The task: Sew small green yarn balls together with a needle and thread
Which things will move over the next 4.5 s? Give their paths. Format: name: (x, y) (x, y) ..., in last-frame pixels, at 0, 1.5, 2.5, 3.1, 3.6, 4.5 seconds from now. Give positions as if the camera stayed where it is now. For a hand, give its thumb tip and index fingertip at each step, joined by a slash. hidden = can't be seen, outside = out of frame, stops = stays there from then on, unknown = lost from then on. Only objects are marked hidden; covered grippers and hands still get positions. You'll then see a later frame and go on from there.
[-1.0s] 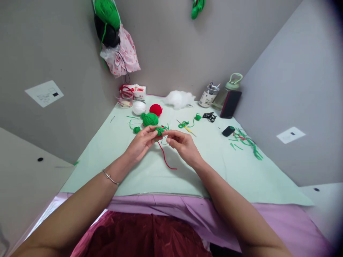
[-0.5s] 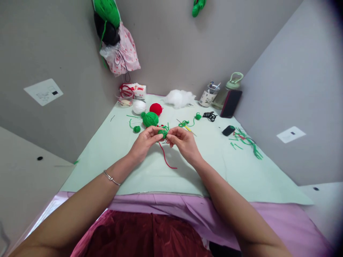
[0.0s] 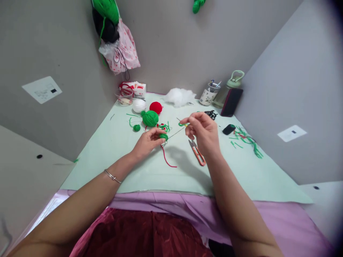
sewing needle with dark thread: (180, 121) (169, 134) (168, 135) (169, 136) (170, 126) (206, 121)
right hand: (185, 120)/(185, 124) (173, 135)/(170, 138) (168, 135)/(170, 138) (171, 136)/(169, 135) (176, 130)/(174, 132) (217, 116)/(213, 120)

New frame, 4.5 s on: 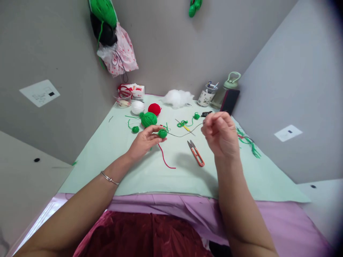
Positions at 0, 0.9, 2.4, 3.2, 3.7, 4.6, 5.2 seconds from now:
small green yarn ball piece: (162, 133) (160, 130) (159, 131) (160, 132) (160, 137) (164, 140) (162, 139)
sewing needle with dark thread: (204, 122) (170, 167) (165, 137) (164, 137) (165, 138) (181, 122) (175, 133)
left hand: (165, 139)/(163, 130) (161, 133)/(160, 123) (162, 136)/(155, 130) (163, 137)/(158, 131) (166, 141)/(161, 135) (167, 145)/(165, 135) (167, 143)/(164, 137)
right hand: (214, 118)/(211, 122) (182, 180)/(180, 182) (168, 140)/(166, 142) (165, 139)/(166, 140) (167, 138)/(167, 140) (188, 123)/(186, 124) (175, 133)/(176, 135)

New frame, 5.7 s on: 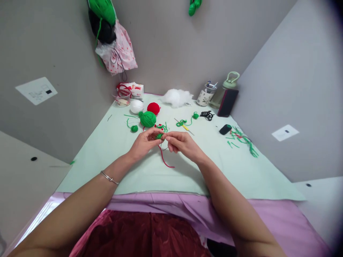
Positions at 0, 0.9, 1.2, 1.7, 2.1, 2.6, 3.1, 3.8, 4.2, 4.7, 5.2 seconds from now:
sewing needle with dark thread: (163, 136) (173, 121) (172, 122) (176, 120) (180, 138) (164, 132) (163, 133) stops
left hand: (165, 141)/(164, 134) (159, 132)/(162, 129) (163, 140)/(164, 135) (160, 132)/(162, 128) (159, 131)/(160, 128) (158, 131)/(159, 128) (160, 132)/(158, 130) (158, 131)/(156, 129) (158, 131)/(156, 129) stops
right hand: (166, 137)/(163, 142) (179, 112)/(168, 114) (182, 105)/(174, 108) (188, 117)/(187, 122) (185, 139)/(183, 143) (167, 135)/(163, 136) (166, 136)/(163, 138) (162, 134)/(163, 137) (164, 135)/(162, 137) (163, 134)/(163, 137) (162, 133)/(164, 138)

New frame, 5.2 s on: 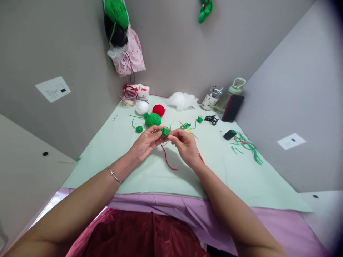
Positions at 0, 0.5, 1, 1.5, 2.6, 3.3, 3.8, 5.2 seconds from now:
left hand: (163, 131)/(164, 130) (164, 131)/(163, 129) (167, 135)/(165, 132) (169, 138)/(168, 135) (165, 132)/(169, 130) (164, 132)/(169, 131) (165, 132)/(169, 131) (167, 139)/(169, 132)
right hand: (168, 136)/(170, 140) (168, 137)/(169, 137) (168, 137)/(167, 137) (169, 137)/(167, 141) (177, 135)/(173, 136) (176, 136)/(173, 139) (176, 136)/(173, 139) (172, 137)/(172, 139)

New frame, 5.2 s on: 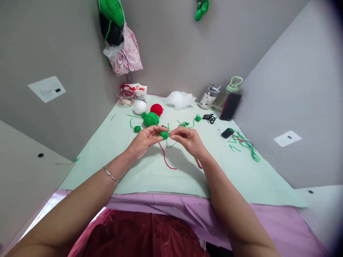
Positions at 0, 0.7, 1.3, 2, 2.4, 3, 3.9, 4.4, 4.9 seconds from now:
small green yarn ball piece: (165, 135) (164, 135) (163, 135) (163, 136) (163, 133) (166, 141) (169, 144) (162, 137) (161, 130)
sewing needle with dark thread: (169, 134) (169, 134) (166, 135) (190, 133) (170, 135) (173, 136) (172, 136) (193, 124) (171, 130)
left hand: (165, 138)/(166, 131) (165, 138)/(166, 131) (166, 139)/(164, 133) (166, 140)/(164, 132) (166, 137)/(165, 131) (168, 141)/(167, 133) (170, 150)/(173, 139) (166, 141)/(162, 137) (164, 135)/(161, 127)
right hand: (170, 136)/(170, 138) (168, 136)/(171, 138) (167, 138)/(166, 139) (197, 124)/(195, 131) (166, 136)/(169, 140) (175, 136)/(174, 136) (172, 134)/(171, 134) (190, 128)/(182, 128) (174, 136)/(175, 140)

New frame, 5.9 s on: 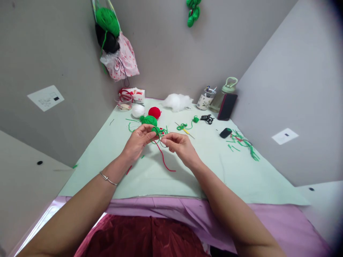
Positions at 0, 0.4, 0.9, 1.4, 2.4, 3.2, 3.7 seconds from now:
small green yarn ball piece: (156, 131) (157, 132) (158, 133) (159, 134) (166, 146) (163, 137) (160, 134)
sewing needle with dark thread: (161, 138) (162, 137) (162, 137) (162, 138) (178, 125) (172, 130) (165, 137)
left hand: (157, 133)/(154, 129) (158, 133)/(155, 128) (159, 135)/(157, 131) (161, 137)/(159, 130) (169, 152)/(170, 144) (162, 137)/(164, 133) (159, 133)/(161, 130)
right hand: (161, 140)/(162, 143) (162, 140)/(162, 143) (162, 139)/(163, 141) (162, 139)/(163, 140) (181, 124)/(182, 129) (174, 131)/(173, 132) (169, 139)/(166, 142)

